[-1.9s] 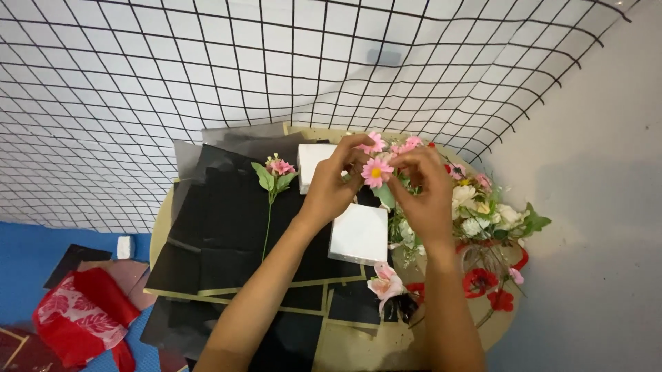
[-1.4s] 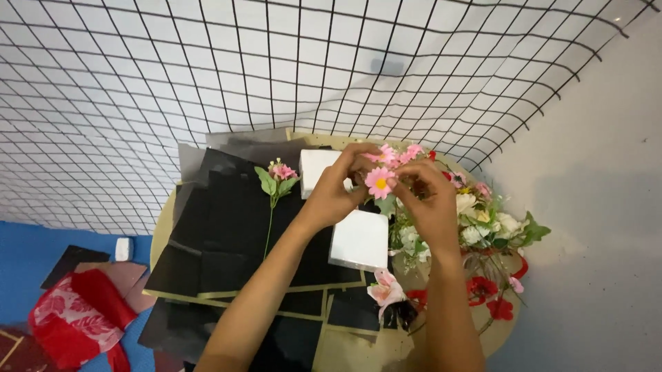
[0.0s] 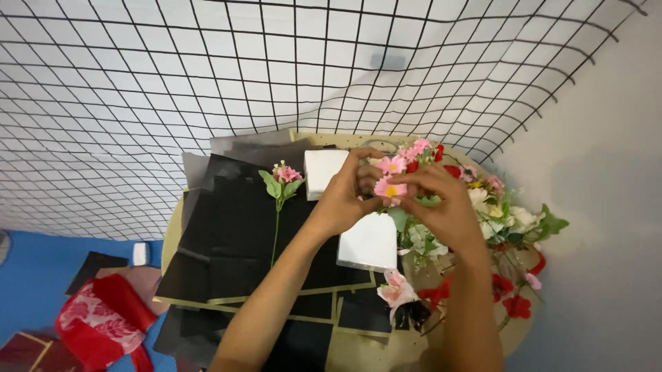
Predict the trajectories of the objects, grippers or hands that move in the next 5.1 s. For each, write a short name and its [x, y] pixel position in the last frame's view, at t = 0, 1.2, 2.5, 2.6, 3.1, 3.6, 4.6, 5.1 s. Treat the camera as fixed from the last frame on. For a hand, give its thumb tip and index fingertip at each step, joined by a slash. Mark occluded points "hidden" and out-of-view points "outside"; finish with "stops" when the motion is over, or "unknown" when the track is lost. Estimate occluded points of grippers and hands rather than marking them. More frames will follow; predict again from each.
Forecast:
pink daisy sprig with leaves: [391, 186] [395, 200] [395, 190] [394, 191] [391, 194] [382, 192] [386, 191] [386, 187]
left hand: [387, 204]/[381, 157] [385, 193]/[384, 156] [385, 203]/[377, 158] [384, 203]/[377, 157] [380, 204]/[377, 161] [376, 192]/[368, 158] [380, 206]/[374, 170] [378, 197]/[372, 163]
right hand: [394, 200]/[391, 183] [396, 210]/[397, 201] [393, 206]/[402, 197] [395, 203]/[404, 198] [396, 189]/[404, 203] [387, 193]/[390, 195] [388, 186]/[391, 184] [389, 183]/[398, 188]

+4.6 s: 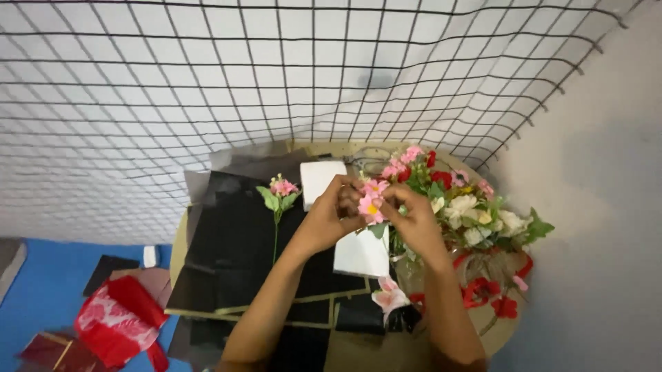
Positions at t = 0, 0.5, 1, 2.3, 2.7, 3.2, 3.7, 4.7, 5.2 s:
pink daisy sprig with leaves: [372, 206] [372, 202] [368, 206] [365, 207] [366, 210] [370, 211] [371, 213] [374, 213] [377, 221]
left hand: [367, 220]/[361, 186] [364, 212]/[358, 180] [368, 210]/[357, 181] [363, 202]/[346, 181] [367, 206]/[348, 187] [367, 207]/[354, 189] [365, 204]/[356, 187] [368, 225]/[362, 185] [363, 228]/[361, 195]
right hand: [374, 201]/[377, 200] [376, 197]/[384, 201] [368, 199]/[372, 202] [372, 214]/[378, 194] [360, 225]/[367, 190] [360, 231]/[369, 181] [363, 231]/[370, 184] [373, 204]/[374, 206] [406, 182]/[398, 187]

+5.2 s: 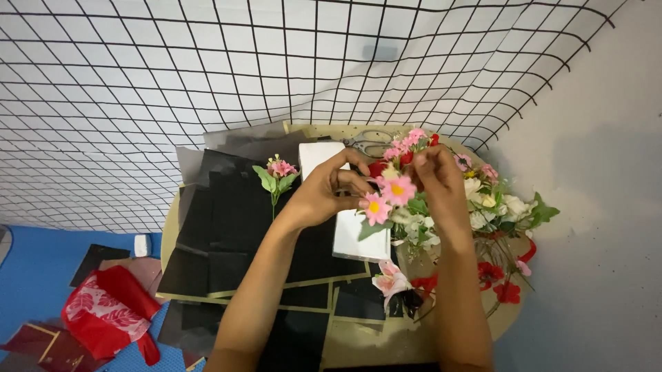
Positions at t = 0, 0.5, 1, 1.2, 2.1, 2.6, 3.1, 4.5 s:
pink daisy sprig with leaves: [384, 200] [375, 201] [372, 198] [373, 198] [374, 204] [376, 205] [369, 209] [368, 205]
right hand: [415, 160]/[406, 166] [385, 202]/[392, 178] [374, 204]/[383, 188] [373, 207]/[378, 190] [378, 197]/[384, 198] [379, 185]/[381, 200] [375, 185]/[373, 197] [376, 206]/[366, 208]

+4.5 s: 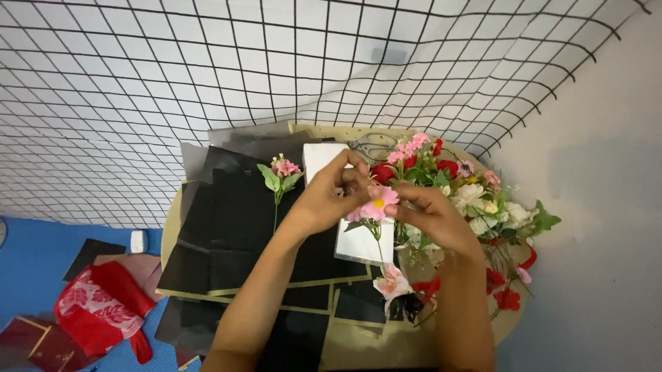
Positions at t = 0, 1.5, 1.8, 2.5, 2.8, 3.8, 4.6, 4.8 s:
pink daisy sprig with leaves: [373, 206] [404, 212] [411, 210] [388, 174] [385, 168] [385, 173] stops
left hand: [376, 196]/[366, 177] [378, 225]/[386, 200] [392, 230]/[397, 209] [379, 186]/[382, 181] [374, 178]/[375, 176] [384, 192]/[383, 179] [381, 178]/[378, 181] [380, 174]/[380, 178]
right hand: [382, 208]/[372, 209] [431, 187]/[425, 186] [430, 178]/[421, 177] [393, 196]/[402, 195] [380, 193]/[400, 186] [389, 173]/[397, 174] [395, 163]/[396, 180] [401, 162]/[397, 179]

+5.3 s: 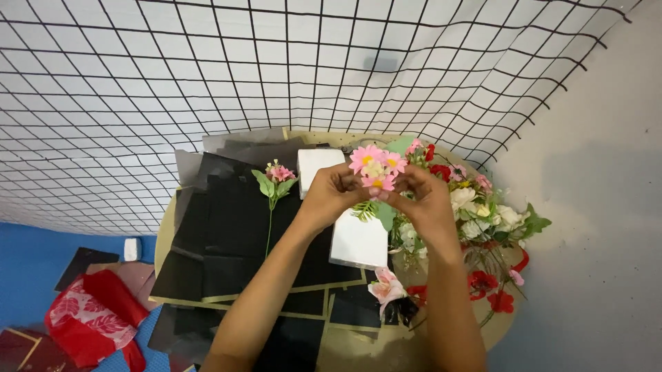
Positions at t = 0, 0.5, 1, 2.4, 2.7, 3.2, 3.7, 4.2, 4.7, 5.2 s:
pink daisy sprig with leaves: [378, 178] [376, 181] [369, 181] [374, 192] [376, 192] [381, 196] [379, 194] [374, 195] [381, 191] [397, 195]
left hand: [379, 192]/[377, 181] [372, 198]/[375, 176] [367, 179]/[367, 181] [370, 200]/[370, 194] [375, 204]/[374, 188] [378, 213]/[380, 169] [380, 215]/[381, 159] [378, 222]/[381, 159] [363, 211]/[374, 147] [355, 188]/[349, 129]
right hand: [375, 197]/[386, 180] [378, 199]/[384, 185] [365, 203]/[379, 178] [376, 213]/[393, 185] [376, 210]/[386, 190] [385, 190]/[385, 195] [376, 200]/[382, 204] [379, 192]/[381, 202] [409, 196]/[395, 164] [408, 193]/[393, 180]

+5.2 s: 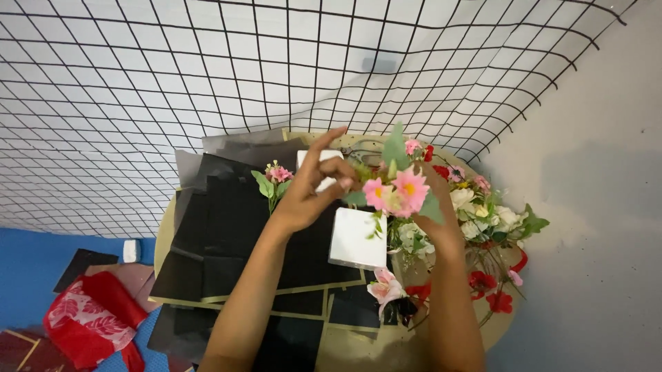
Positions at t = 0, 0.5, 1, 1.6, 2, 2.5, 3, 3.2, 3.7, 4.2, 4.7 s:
pink daisy sprig with leaves: [395, 194] [403, 186] [397, 196] [362, 160] [295, 172] [243, 186] [234, 189] [232, 191] [229, 198] stops
left hand: [353, 188]/[347, 129] [343, 166]/[347, 154] [341, 198]/[364, 169] [353, 189]/[350, 185] [299, 224]/[301, 218] [258, 232]/[262, 227] [253, 231]/[253, 228] [251, 232]/[253, 233] [307, 210]/[309, 210] [383, 196]/[378, 200] [389, 179]/[384, 178]
right hand: [406, 193]/[392, 180] [401, 195]/[392, 184] [396, 198]/[393, 189] [355, 194]/[360, 188] [295, 210]/[296, 204] [255, 217]/[255, 216] [254, 215]/[256, 215] [258, 216]/[258, 216] [313, 195]/[308, 194] [395, 191]/[388, 189] [395, 178]/[391, 176]

